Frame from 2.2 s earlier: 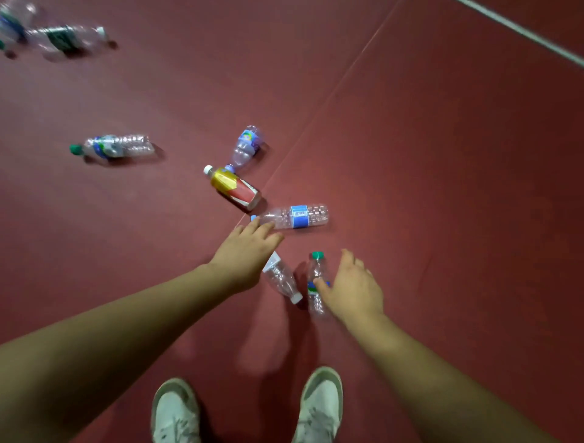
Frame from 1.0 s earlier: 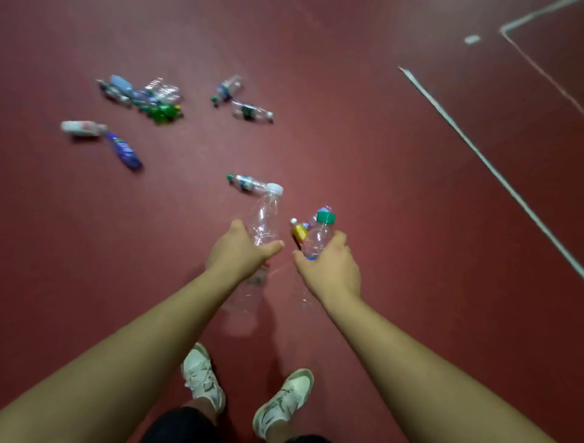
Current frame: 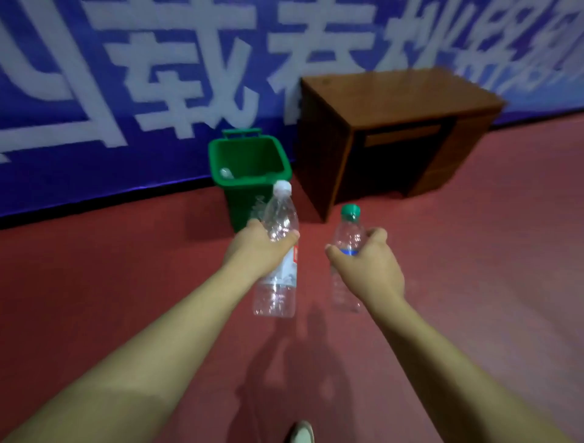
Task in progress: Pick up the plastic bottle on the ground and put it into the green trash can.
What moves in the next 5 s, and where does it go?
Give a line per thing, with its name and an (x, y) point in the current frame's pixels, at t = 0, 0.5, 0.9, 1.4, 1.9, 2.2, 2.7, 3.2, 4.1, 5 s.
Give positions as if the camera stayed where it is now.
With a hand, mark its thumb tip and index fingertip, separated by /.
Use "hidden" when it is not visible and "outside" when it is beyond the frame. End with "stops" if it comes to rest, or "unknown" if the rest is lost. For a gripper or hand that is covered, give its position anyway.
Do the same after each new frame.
clear bottle with white cap and red-white label: (277, 253) (225, 159) (225, 144) (231, 166) (247, 188) (247, 188) (247, 188) hidden hidden hidden
clear bottle with green cap and blue-green label: (348, 258) (262, 135) (256, 107) (253, 118) (239, 124) (240, 127) hidden hidden hidden hidden
left hand: (296, 228)/(267, 232) (224, 124)/(212, 139) (229, 112)/(216, 121) (233, 136)/(223, 140) (231, 146)/(222, 149) (228, 142)/(224, 145) (260, 116)/(252, 115) (337, 186)/(339, 180) outside unknown
right hand: (329, 241)/(365, 234) (250, 130)/(269, 124) (250, 104)/(265, 102) (249, 118)/(260, 115) (241, 123)/(252, 122) (247, 120)/(257, 121) (274, 104)/(293, 104) (345, 177)/(383, 194) outside unknown

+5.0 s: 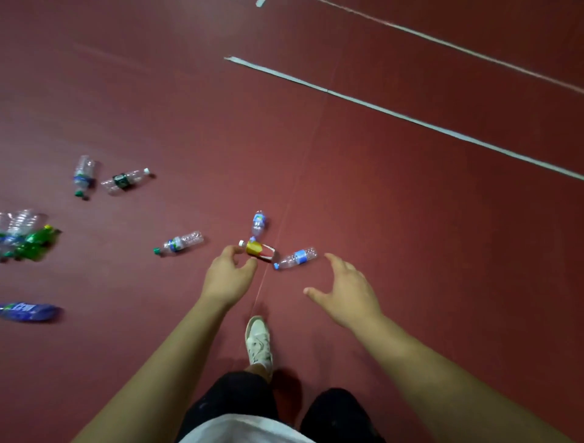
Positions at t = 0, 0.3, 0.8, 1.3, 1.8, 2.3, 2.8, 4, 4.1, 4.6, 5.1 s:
bottle with yellow-red label and white cap: (259, 250) (259, 250) (259, 250) (259, 249) (253, 250) (209, 250) outside hidden hidden hidden hidden
clear bottle with blue cap and blue label: (297, 258) (297, 258) (297, 258) (295, 259) (294, 239) (244, 217) outside hidden hidden hidden hidden
left hand: (252, 257)/(244, 249) (274, 209)/(269, 208) (276, 233)/(255, 235) (267, 246)/(247, 240) (260, 248)/(241, 240) (220, 241)/(179, 232) outside unknown
right hand: (305, 287)/(329, 250) (318, 236)/(331, 208) (300, 243)/(303, 218) (297, 266)/(287, 240) (294, 248)/(299, 238) (234, 223)/(246, 208) outside unknown

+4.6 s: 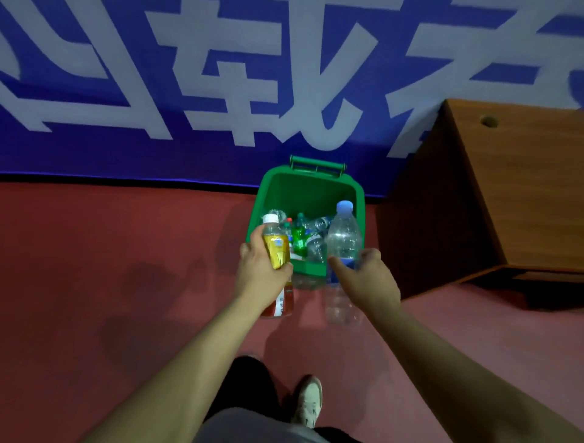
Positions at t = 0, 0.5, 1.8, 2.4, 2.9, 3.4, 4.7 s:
bottle with yellow-red label and white cap: (276, 267) (286, 215) (299, 214) stops
clear bottle with blue cap and blue label: (343, 262) (333, 214) (318, 234) stops
left hand: (289, 265)/(265, 224) (293, 204)/(279, 179) (310, 196)/(297, 176) (453, 376)/(456, 324) outside unknown
right hand: (330, 253)/(359, 258) (319, 188)/(339, 190) (321, 204)/(348, 193) (462, 380)/(544, 412) unknown

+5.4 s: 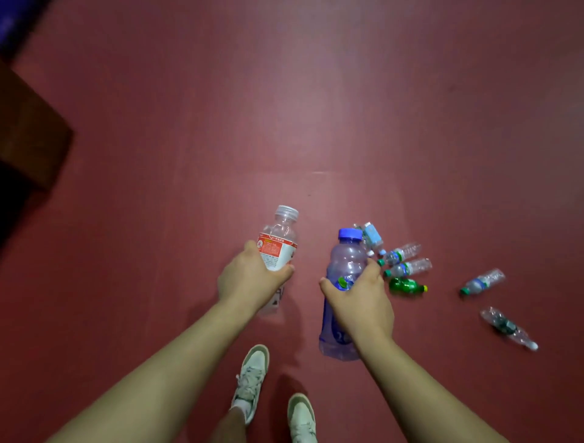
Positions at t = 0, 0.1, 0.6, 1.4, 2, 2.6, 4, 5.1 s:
small bottle with orange-white label: (276, 256) (242, 261) hidden hidden hidden outside outside hidden
blue-tinted bottle with blue cap: (344, 295) (324, 287) outside hidden outside outside outside outside
left hand: (293, 264)/(260, 254) (261, 267)/(221, 257) unknown
right hand: (323, 277)/(362, 261) (293, 274)/(338, 250) unknown

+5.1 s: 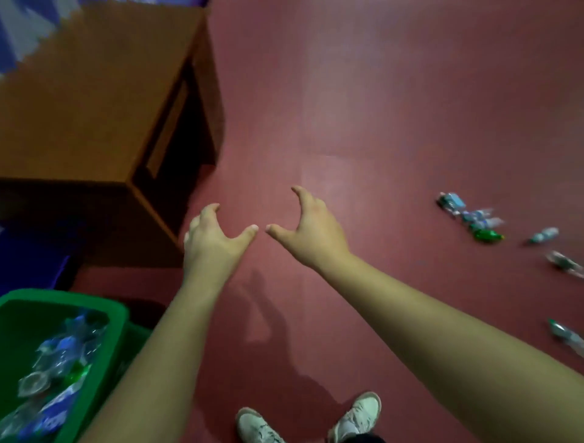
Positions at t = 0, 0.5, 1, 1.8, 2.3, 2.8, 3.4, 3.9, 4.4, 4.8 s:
green soda bottle with yellow cap: (487, 235) (487, 235) (487, 235) (487, 235) (487, 235) (487, 235) (483, 241) (485, 236) (542, 166) (560, 125)
clear bottle with green cap and blue-green label: (486, 224) (486, 224) (486, 224) (486, 224) (486, 224) (486, 224) (487, 225) (490, 225) (545, 156) (546, 109)
left hand: (254, 224)/(216, 202) (539, 215)/(506, 185) outside/(569, 157) outside (576, 197)/(555, 188) (507, 239)/(500, 228) (491, 239)/(479, 238) (491, 230)/(482, 234) (540, 155)/(532, 165) (561, 103)/(540, 127)
right hand: (266, 224)/(295, 183) (548, 221)/(583, 199) outside outside outside/(583, 174) (511, 218)/(505, 207) (493, 230)/(487, 219) (491, 229)/(494, 223) (549, 157)/(545, 153) (557, 108)/(545, 101)

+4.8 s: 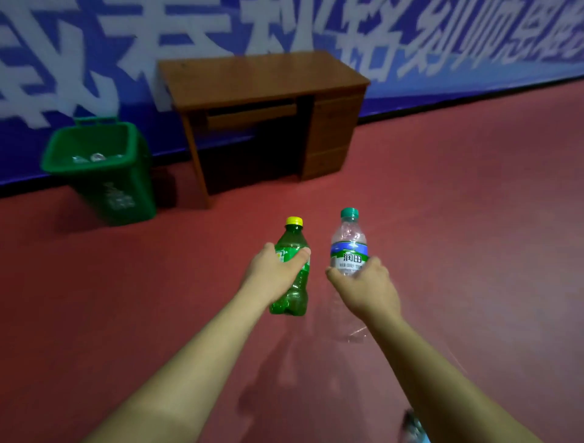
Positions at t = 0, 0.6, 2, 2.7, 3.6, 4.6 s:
green soda bottle with yellow cap: (291, 268) (122, 151) (58, 107) (60, 119) (46, 86) hidden
clear bottle with green cap and blue-green label: (349, 274) (174, 142) (82, 79) (88, 107) hidden hidden
left hand: (307, 245)/(286, 255) (125, 131)/(121, 152) (67, 105)/(64, 115) (72, 125)/(67, 131) (78, 77)/(79, 79) (233, 186)/(243, 186)
right hand: (329, 265)/(359, 267) (153, 135)/(181, 138) (70, 73)/(93, 76) (80, 104)/(95, 106) (78, 70)/(101, 76) (231, 192)/(248, 210)

